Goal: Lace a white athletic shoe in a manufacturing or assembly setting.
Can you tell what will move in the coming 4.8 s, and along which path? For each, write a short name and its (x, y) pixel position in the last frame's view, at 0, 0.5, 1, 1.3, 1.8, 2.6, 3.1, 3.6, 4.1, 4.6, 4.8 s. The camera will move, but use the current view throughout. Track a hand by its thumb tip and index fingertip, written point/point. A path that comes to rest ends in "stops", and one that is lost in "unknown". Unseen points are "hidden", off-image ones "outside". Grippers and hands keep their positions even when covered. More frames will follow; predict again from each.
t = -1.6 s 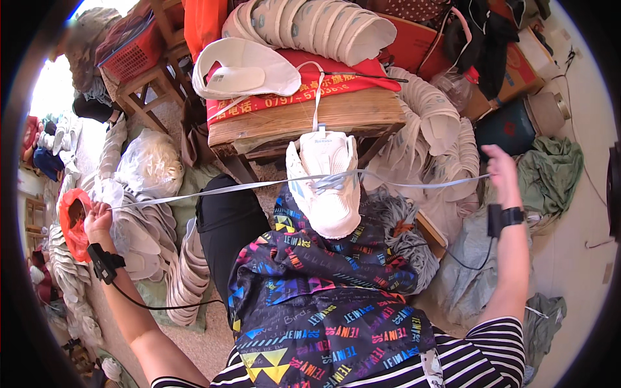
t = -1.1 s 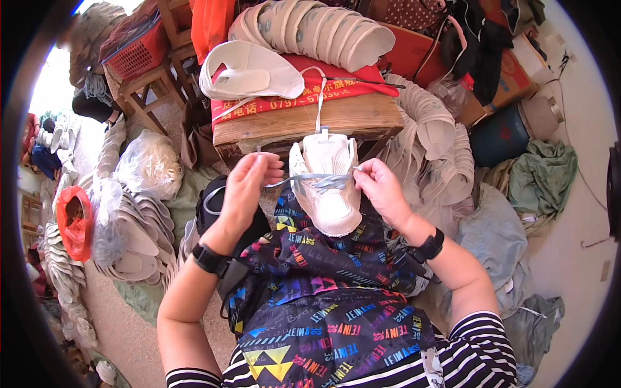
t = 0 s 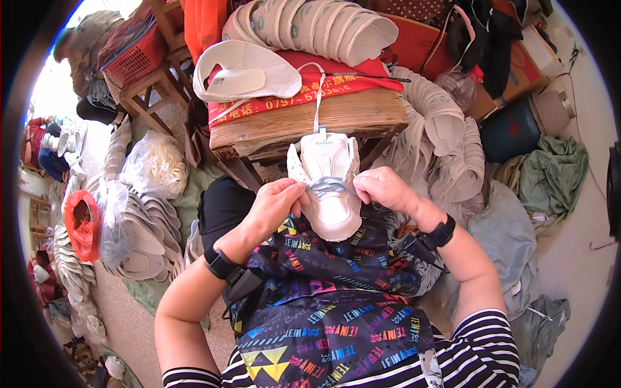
light blue-gray shoelace: (328, 185) (328, 184) (327, 183) (326, 181) (328, 181) (335, 183) (322, 177) (325, 167) (317, 172) (327, 176) (330, 177)
left hand: (302, 183)/(306, 202) (303, 178)/(305, 197) (297, 181)/(306, 163) (295, 184)/(302, 171) (311, 177)/(307, 175) (347, 145)/(349, 153) (218, 98)/(232, 101) (115, 162)/(116, 162) (98, 180)/(100, 175) (301, 168)/(303, 162) (312, 169)/(311, 162)
right hand: (357, 181)/(366, 200) (357, 182)/(373, 199) (354, 172)/(357, 159) (359, 172)/(349, 159) (354, 181)/(352, 173) (334, 105)/(333, 113) (374, 87)/(363, 90) (510, 94)/(505, 92) (501, 96)/(499, 96) (357, 168)/(359, 169) (360, 168)/(363, 171)

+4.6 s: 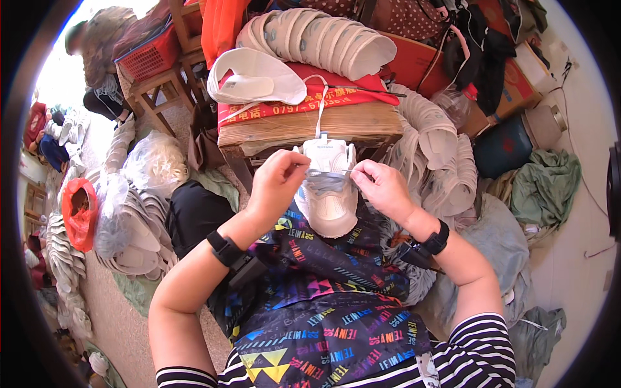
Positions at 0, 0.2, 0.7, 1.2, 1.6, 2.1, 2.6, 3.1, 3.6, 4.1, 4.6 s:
left hand: (304, 170)/(305, 165) (313, 171)/(313, 165) (289, 179)/(292, 170) (289, 169)/(293, 166) (296, 174)/(296, 166) (302, 173)/(302, 166) (298, 178)/(296, 176) (298, 180)/(306, 166) (306, 175)/(305, 165) (312, 174)/(306, 173) (313, 168)/(305, 172)
right hand: (356, 173)/(357, 175) (358, 173)/(361, 177) (360, 179)/(361, 174) (353, 175)/(355, 170) (346, 139)/(344, 151) (341, 162)/(339, 157) (339, 160)/(335, 152) (336, 165)/(335, 154) (319, 168)/(316, 157) outside outside

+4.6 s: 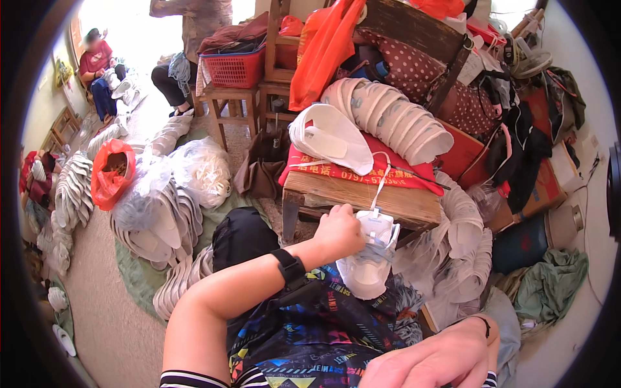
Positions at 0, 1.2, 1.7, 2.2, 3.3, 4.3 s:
left hand: (359, 233)/(350, 234) (347, 228)/(346, 226) (347, 232)/(344, 229) (360, 228)/(356, 227) (362, 226)/(360, 223) (338, 244)/(341, 233)
right hand: outside (368, 232)/(371, 226) (364, 230)/(362, 221) (366, 139)/(368, 139) (385, 243)/(390, 236) (419, 204)/(415, 204)

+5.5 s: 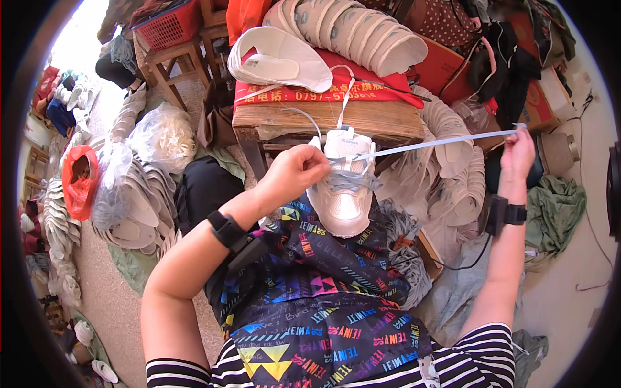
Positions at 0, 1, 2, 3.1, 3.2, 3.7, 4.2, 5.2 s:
left hand: (327, 172)/(324, 170) (253, 126)/(251, 123) (328, 162)/(325, 154) (310, 153)/(313, 153) (312, 159)/(313, 151) (327, 155)/(315, 165) (316, 160)/(316, 150) (330, 170)/(327, 163)
right hand: (521, 126)/(519, 124) (379, 184)/(378, 183) (356, 164)/(359, 163) (357, 166)/(358, 158) (358, 162)/(360, 156) (370, 165)/(363, 160) (399, 140)/(397, 131) (357, 159)/(361, 159)

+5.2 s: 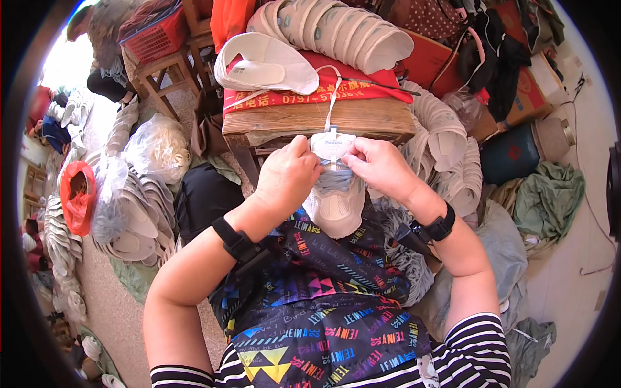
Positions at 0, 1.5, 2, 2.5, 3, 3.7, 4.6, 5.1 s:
left hand: (321, 171)/(316, 165) (317, 162)/(313, 155) (318, 165)/(310, 161) (314, 167)/(308, 150) (312, 166)/(307, 151) (297, 136)/(303, 147) (318, 167)/(309, 163) (312, 164)/(306, 159)
right hand: (346, 158)/(351, 158) (354, 166)/(358, 155) (350, 160)/(345, 163) (347, 159)/(350, 156) (351, 162)/(354, 154) (341, 163)/(343, 161) (343, 170)/(348, 160) (343, 172)/(346, 171)

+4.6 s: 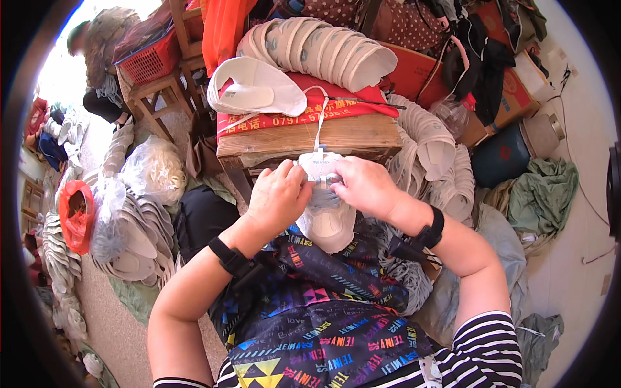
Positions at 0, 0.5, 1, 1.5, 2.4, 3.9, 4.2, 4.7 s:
left hand: (310, 185)/(301, 182) (304, 183)/(298, 178) (279, 179)/(266, 186) (301, 179)/(295, 180) (249, 174)/(258, 180) (305, 179)/(308, 173) (309, 179)/(310, 174) (291, 193)/(288, 197)
right hand: (334, 186)/(338, 177) (334, 189)/(337, 187) (329, 182)/(331, 179) (329, 182)/(336, 184) (355, 181)/(353, 186) (347, 174)/(348, 176) (347, 188)/(350, 189) (350, 186)/(345, 172)

